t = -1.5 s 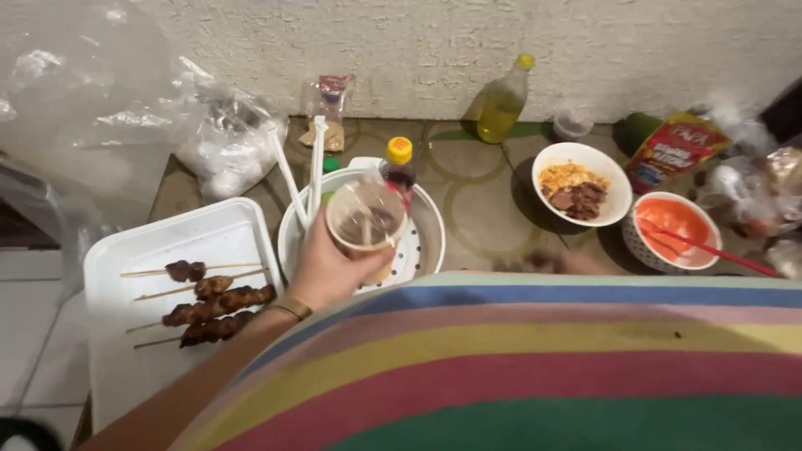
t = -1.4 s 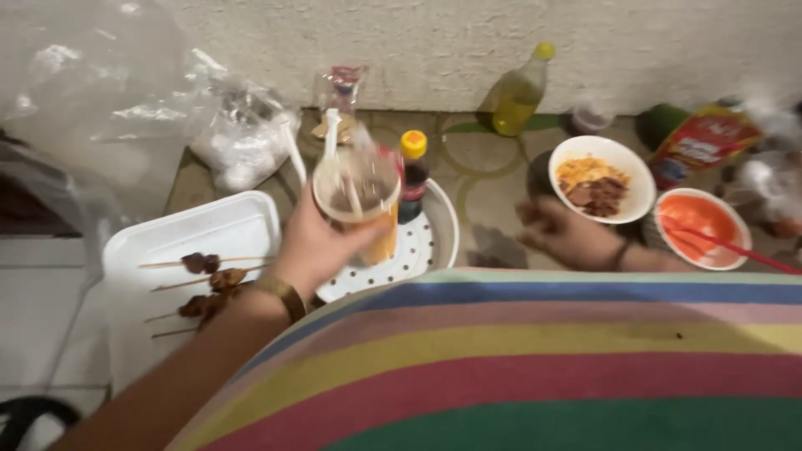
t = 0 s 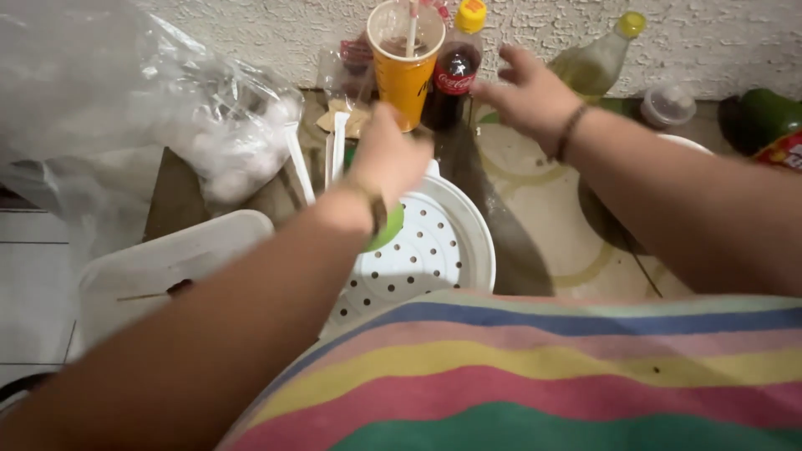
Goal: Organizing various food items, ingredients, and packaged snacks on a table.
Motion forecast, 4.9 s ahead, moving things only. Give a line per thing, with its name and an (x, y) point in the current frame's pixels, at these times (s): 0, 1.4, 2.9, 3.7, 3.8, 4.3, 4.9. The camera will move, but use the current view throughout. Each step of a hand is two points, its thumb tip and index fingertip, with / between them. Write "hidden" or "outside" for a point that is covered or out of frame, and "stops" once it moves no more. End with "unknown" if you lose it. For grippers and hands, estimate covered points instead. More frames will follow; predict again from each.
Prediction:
light green mango: (386, 225) (500, 211) (498, 114) stops
clear bag of brown sugar: (346, 94) (346, 94) outside hidden hidden outside outside
left hand: (424, 149)/(393, 124) (454, 202)/(418, 171) outside unknown
right hand: (475, 90)/(503, 52) (529, 202)/(491, 202) (525, 88)/(505, 62) unknown

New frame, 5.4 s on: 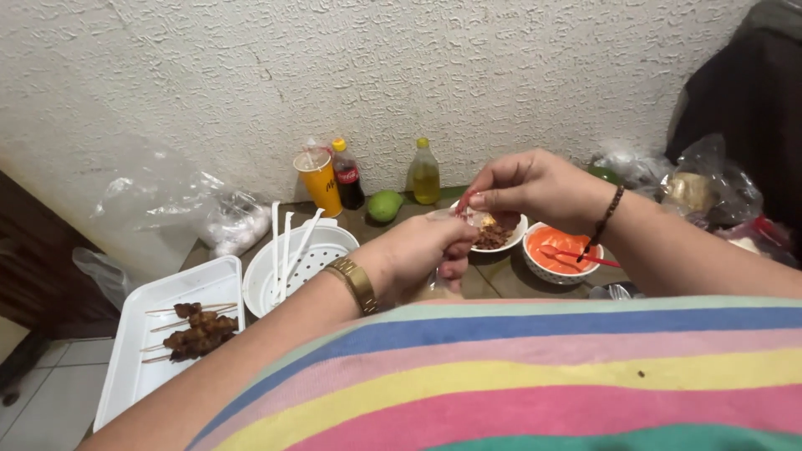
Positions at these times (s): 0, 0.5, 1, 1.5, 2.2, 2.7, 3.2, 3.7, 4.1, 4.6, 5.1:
clear bag of brown sugar: (449, 257) (399, 238) (375, 245) (354, 250) (362, 151) (399, 222) (423, 195) (424, 197) (460, 204) (457, 199) (432, 235)
left hand: (474, 223)/(466, 235) (423, 209)/(420, 234) (360, 268)/(359, 262) (354, 259)/(346, 244) (357, 133)/(370, 126) (375, 209)/(381, 204) (404, 160)/(412, 161) (422, 190)/(424, 192) (449, 180)/(445, 184) (447, 167)/(456, 180) (426, 193)/(435, 209)
right hand: (479, 199)/(468, 203) (411, 177)/(410, 202) (346, 255)/(350, 275) (374, 214)/(380, 238) (343, 181)/(339, 201) (396, 194)/(395, 200) (423, 162)/(426, 170) (430, 210)/(423, 203) (459, 188)/(450, 188) (460, 190)/(465, 187) (423, 212)/(429, 207)

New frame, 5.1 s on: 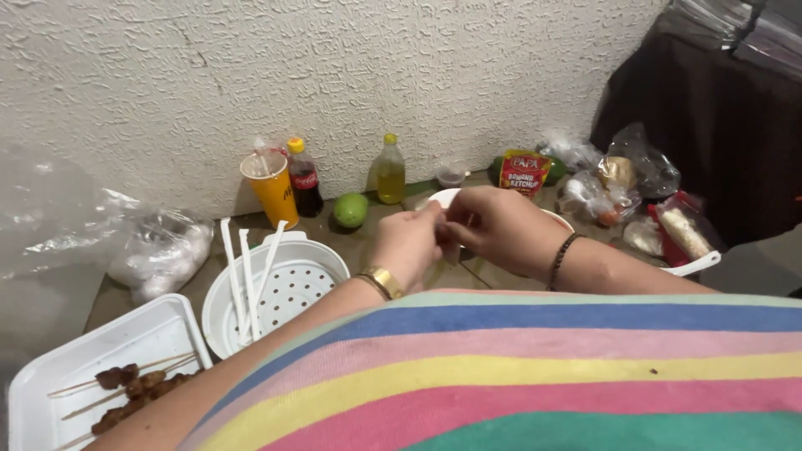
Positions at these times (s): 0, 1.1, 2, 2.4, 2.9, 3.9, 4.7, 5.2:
clear bag of brown sugar: (449, 244) (411, 250) (423, 250) (463, 244) (625, 212) (770, 197) (682, 161) (659, 161)
banana ketchup pouch: (523, 173) (523, 173) (523, 173) (523, 173) (523, 173) (523, 173) (523, 173) (532, 197)
left hand: (430, 201)/(441, 217) (448, 201)/(436, 196) (446, 192)/(453, 179) (477, 197)/(475, 189) (569, 186)/(554, 197) (651, 217)/(640, 208) (622, 209)/(608, 178) (524, 181)/(520, 171)
right hand: (445, 223)/(446, 216) (446, 184)/(450, 175) (467, 196)/(459, 184) (481, 207)/(485, 192) (573, 192)/(569, 186) (656, 206)/(667, 229) (646, 167)/(660, 190) (646, 170)/(650, 194)

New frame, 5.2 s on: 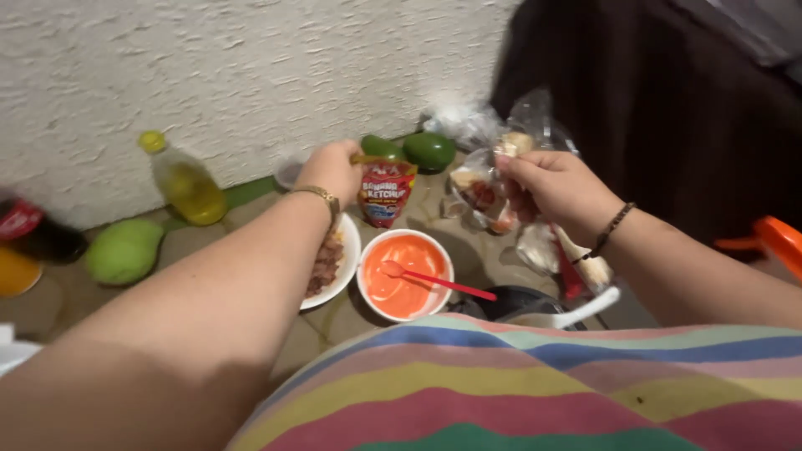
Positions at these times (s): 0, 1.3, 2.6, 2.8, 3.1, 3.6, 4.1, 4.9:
clear bag of brown sugar: (482, 185) (284, 168) stops
banana ketchup pouch: (385, 189) (238, 177) (212, 167) stops
dark green avocado: (380, 148) (380, 148) (382, 166) (377, 174) (340, 145) (311, 129) (348, 129) (346, 185)
dark green avocado: (429, 152) (429, 152) (429, 152) (429, 152) (429, 152) (429, 152) (437, 167) (420, 120)
left hand: (367, 172)/(363, 154) (246, 196)/(213, 180) (322, 204)/(323, 195) (346, 175)/(347, 181) (343, 112)/(331, 134) (293, 91)/(317, 96) (371, 124)/(349, 83) (343, 154)/(339, 168)
right hand: (504, 161)/(509, 194) (325, 159)/(320, 168) (381, 180)/(399, 149) (381, 164)/(388, 165) (361, 153)/(366, 115) (433, 129)/(430, 127) (435, 172)/(446, 147) (441, 97)/(402, 116)

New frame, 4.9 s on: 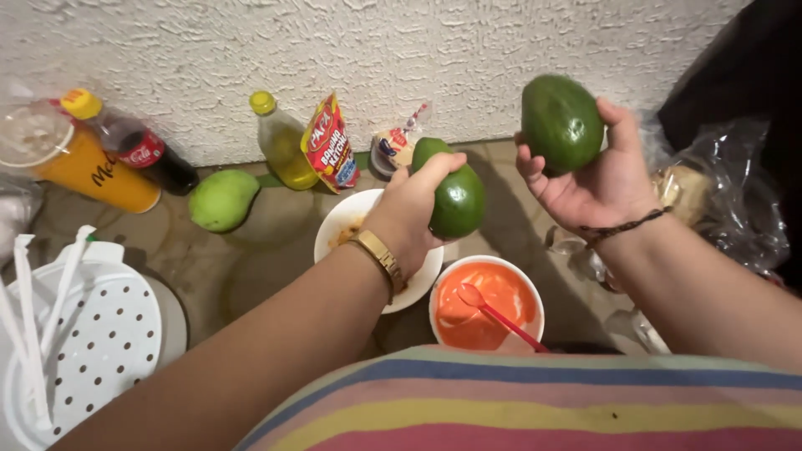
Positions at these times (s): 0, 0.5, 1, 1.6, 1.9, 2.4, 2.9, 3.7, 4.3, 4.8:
dark green avocado: (449, 188) (422, 203) (388, 210) (353, 206) (345, 204) (336, 206) (319, 191) (332, 205) (355, 215) (384, 206)
dark green avocado: (561, 123) (546, 56) (515, 70) (472, 202) (460, 198) (445, 209) (408, 200) (395, 257) (451, 209) (482, 215)
left hand: (455, 153)/(444, 160) (428, 155)/(431, 155) (374, 141)/(413, 144) (334, 108)/(404, 113) (331, 113)/(403, 119) (325, 119)/(392, 119) (296, 109)/(366, 115) (322, 118)/(376, 122) (347, 127)/(394, 136) (381, 116)/(419, 135)
right hand: (601, 99)/(538, 110) outside/(508, 2) outside (497, 139)/(453, 115) (480, 149)/(462, 86) (484, 119)/(447, 68) (489, 141)/(438, 101) (464, 165)/(432, 129) (541, 95)/(464, 118) (552, 97)/(485, 123)

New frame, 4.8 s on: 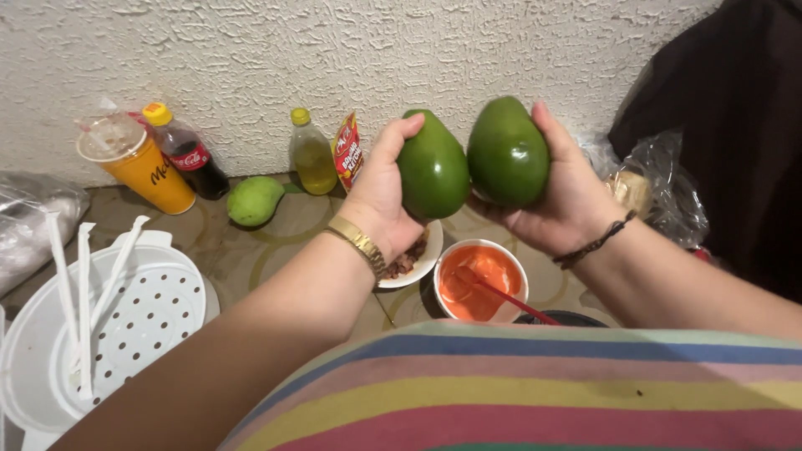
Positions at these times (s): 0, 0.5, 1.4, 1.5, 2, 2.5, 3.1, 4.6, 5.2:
dark green avocado: (432, 164) (451, 176) (426, 165) (426, 176) stops
dark green avocado: (508, 153) (519, 171) (472, 159) (471, 172) stops
small plastic bag with white contents: hidden hidden hidden hidden (566, 233) (586, 217) (541, 184) (409, 283) (430, 349)
left hand: (417, 116)/(441, 133) (443, 137)/(456, 156) (473, 188)/(460, 153) (474, 203)/(474, 168) (500, 229)/(487, 199) (523, 237)/(511, 208) (546, 235)/(530, 208) (427, 274)/(427, 314) (447, 344)/(435, 327)
right hand: (537, 104)/(488, 126) (543, 140)/(506, 162) (472, 183)/(489, 163) (479, 186)/(492, 163) (575, 258)/(590, 253) (604, 194)/(595, 199) (590, 146)/(585, 167) (510, 168)/(516, 185) (462, 326)/(444, 292)

